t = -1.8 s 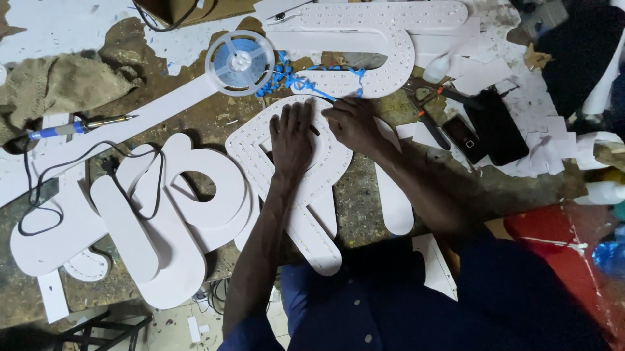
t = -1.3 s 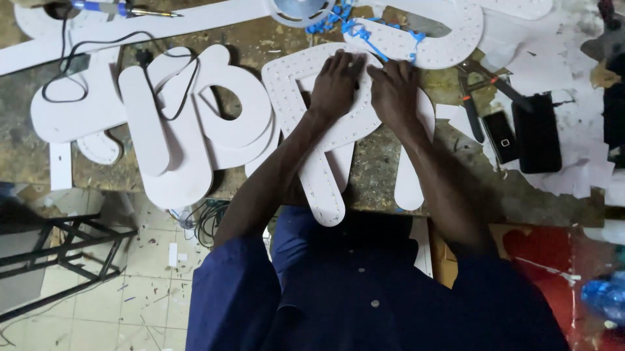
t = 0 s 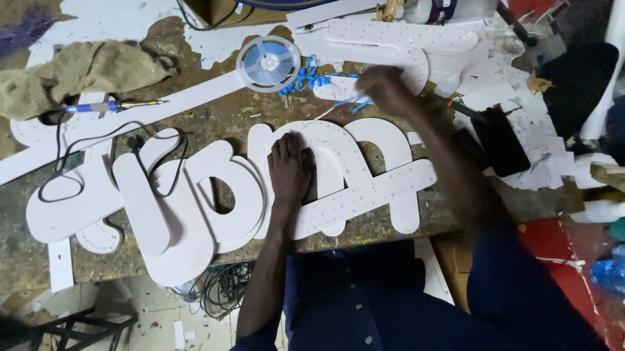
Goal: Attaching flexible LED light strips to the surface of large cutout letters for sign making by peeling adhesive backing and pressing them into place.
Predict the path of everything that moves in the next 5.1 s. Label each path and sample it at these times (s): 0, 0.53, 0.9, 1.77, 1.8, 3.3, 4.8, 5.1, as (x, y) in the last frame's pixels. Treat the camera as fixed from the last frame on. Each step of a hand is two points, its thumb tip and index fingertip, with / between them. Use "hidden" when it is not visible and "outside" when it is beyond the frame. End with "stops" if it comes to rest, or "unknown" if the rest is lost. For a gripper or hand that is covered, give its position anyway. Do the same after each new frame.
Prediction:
white flexible LED strip: (327, 112) (300, 125) (302, 132) (306, 133) (306, 133) (337, 116) (327, 135) (330, 136)
left hand: (304, 155)/(296, 137) (295, 169)/(290, 144) (296, 170)/(287, 144) (299, 163)/(294, 145) (302, 163)/(296, 144) (315, 151)/(312, 133) (328, 149)/(315, 132) (327, 152)/(321, 133)
right hand: (363, 87)/(361, 89) (312, 128)/(303, 107) (314, 123)/(312, 128) (319, 132)/(317, 135) (320, 132)/(317, 135) (365, 100)/(362, 96) (337, 141)/(331, 137) (334, 145)/(333, 137)

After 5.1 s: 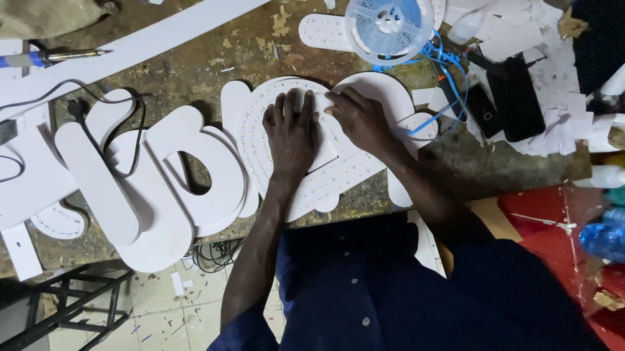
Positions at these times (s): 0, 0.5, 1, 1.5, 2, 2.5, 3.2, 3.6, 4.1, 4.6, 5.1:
white cutout letter P with LED rows: (326, 153) (326, 153) (326, 153) (326, 153) (328, 150) (323, 131) stops
white flexible LED strip: (320, 96) (321, 104) (331, 102) (329, 111) (338, 123) (361, 124) (339, 102) (334, 109) (335, 114) (342, 116) (347, 127)
left hand: (317, 115)/(310, 92) (315, 116)/(314, 92) (328, 123)/(319, 96) (328, 121)/(323, 98) (327, 122)/(326, 97) (318, 103)/(317, 76) (317, 103)/(319, 79) (318, 105)/(320, 79) (334, 119)/(337, 92) (341, 111)/(333, 95) (350, 117)/(332, 94)
right hand: (326, 107)/(324, 97) (330, 114)/(319, 109) (342, 112)/(337, 108) (336, 119)/(331, 120) (348, 132)/(344, 129) (406, 163)/(397, 165) (354, 127)/(342, 109) (348, 132)/(339, 114) (347, 130)/(335, 115) (359, 143)/(342, 123) (357, 148)/(347, 136)

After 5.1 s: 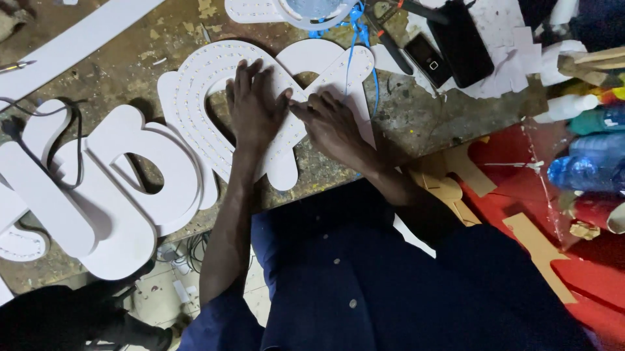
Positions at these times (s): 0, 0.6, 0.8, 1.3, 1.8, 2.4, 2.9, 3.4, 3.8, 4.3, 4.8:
white cutout letter P with LED rows: (264, 109) (262, 105) (253, 100) (249, 100) stops
white flexible LED strip: (292, 100) (305, 111) (301, 110) (310, 109) (295, 106) (298, 103) (293, 103) (300, 108) (299, 106) (300, 107) (304, 102)
tangled blue adhesive backing: (357, 26) (357, 26) (357, 26) (357, 43) (356, 16) stops
left hand: (292, 89)/(271, 69) (295, 96)/(275, 78) (286, 100)/(278, 88) (289, 113)/(290, 112) (293, 111)/(289, 102) (295, 111)/(291, 110) (297, 105)/(284, 103) (288, 117)/(288, 113) (284, 116)/(288, 109) (284, 124)/(293, 113) (319, 124)/(304, 104)
right hand: (307, 120)/(293, 110) (318, 127)/(316, 121) (317, 127)/(317, 121) (393, 49)/(399, 36) (307, 113)/(307, 112) (302, 104)/(295, 90) (302, 103)/(295, 85) (316, 105)/(313, 105) (308, 102)/(306, 100) (312, 103)/(308, 102) (315, 103)/(317, 103)

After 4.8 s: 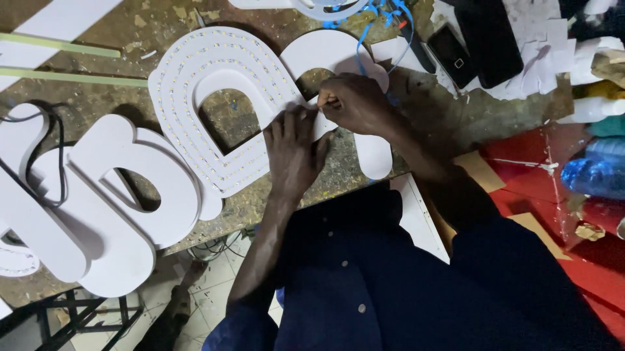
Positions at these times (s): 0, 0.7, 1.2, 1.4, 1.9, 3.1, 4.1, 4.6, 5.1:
white flexible LED strip: (315, 106) (321, 112) (318, 108) (314, 112) (312, 112) (307, 131) (312, 127) (311, 132) (313, 125)
left hand: (332, 132)/(316, 109) (328, 138)/(317, 112) (321, 128)/(315, 111) (302, 123)/(308, 119) (292, 128)/(300, 122) (296, 118)/(295, 116) (293, 120)/(298, 117) (297, 126)/(305, 124) (297, 132)/(309, 130)
right hand: (326, 106)/(330, 107) (332, 109)/(325, 112) (332, 119)/(322, 109) (326, 113)/(321, 110) (325, 110)/(320, 113) (319, 154)/(309, 148) (329, 141)/(320, 143) (331, 143)/(317, 139) (323, 126)/(317, 127)

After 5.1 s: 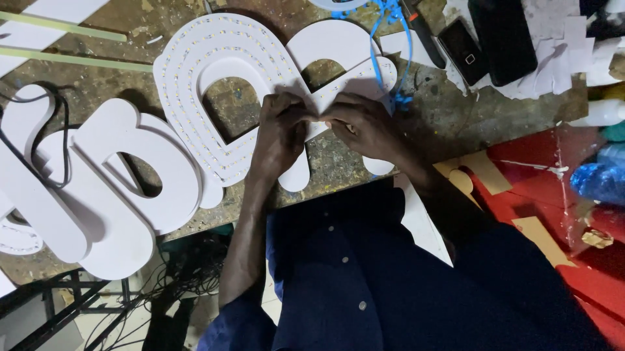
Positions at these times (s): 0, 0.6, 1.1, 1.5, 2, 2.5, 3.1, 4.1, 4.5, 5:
white flexible LED strip: (318, 119) (314, 113) (317, 106) (327, 104) (331, 106) (347, 92) (375, 78) (384, 70) (393, 71) (384, 77)
tangled blue adhesive backing: (390, 16) (390, 16) (390, 16) (390, 16) (390, 16) (390, 16) (425, 23) (397, 14) stops
metal snips with black and orange handles: (421, 17) (421, 17) (421, 17) (421, 17) (421, 17) (421, 17) (421, 17) (421, 17) (421, 17) (448, 18)
left hand: (302, 125)/(313, 124) (303, 125)/(310, 123) (318, 107)/(303, 102) (325, 123)/(325, 109) (315, 131)/(322, 120) (342, 124)/(344, 111) (338, 128)/(341, 113) (377, 82)/(371, 80) (373, 86)/(370, 82) (366, 78)/(363, 70)
right hand: (327, 120)/(322, 120) (324, 111)/(318, 107) (318, 107)/(331, 98) (334, 97)/(341, 93) (350, 97)/(349, 101) (365, 82)/(354, 78) (478, 16)/(470, 17) (409, 54)/(398, 63) (446, 30)/outside (437, 15)/outside

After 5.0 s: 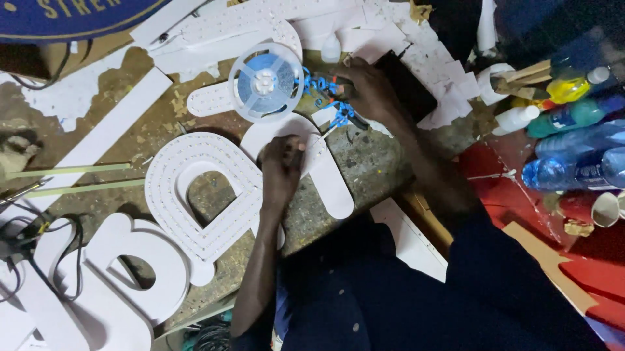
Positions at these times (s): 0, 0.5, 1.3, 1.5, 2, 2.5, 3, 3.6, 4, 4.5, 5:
clear plastic LED strip reel: (266, 82) (176, 103) (159, 120) stops
white flexible LED strip: (317, 139) (303, 133) (305, 130) (305, 130) (309, 133) (312, 134) (314, 136) (308, 129) (308, 139) stops
tangled blue adhesive backing: (327, 98) (244, 91) (263, 108) stops
metal snips with black and orange handles: (340, 93) (331, 52) (300, 74) (279, 81) (236, 118) (305, 111) (344, 129) (336, 152) stops
left hand: (301, 144)/(300, 139) (266, 77)/(253, 67) (304, 104)/(301, 100) (290, 111)/(290, 98) (259, 133)/(259, 123) (280, 125)/(278, 108) (313, 144)/(307, 148) (308, 143)/(296, 130) (308, 145)/(300, 128) (305, 149)/(288, 130) (307, 145)/(302, 143)
right hand: (347, 89)/(331, 70) (350, 86)/(352, 69) (333, 107)/(329, 88) (325, 112)/(315, 94) (291, 135)/(277, 111) (309, 149)/(295, 113) (360, 159)/(356, 148) (364, 171)/(355, 147) (364, 169)/(362, 158) stops

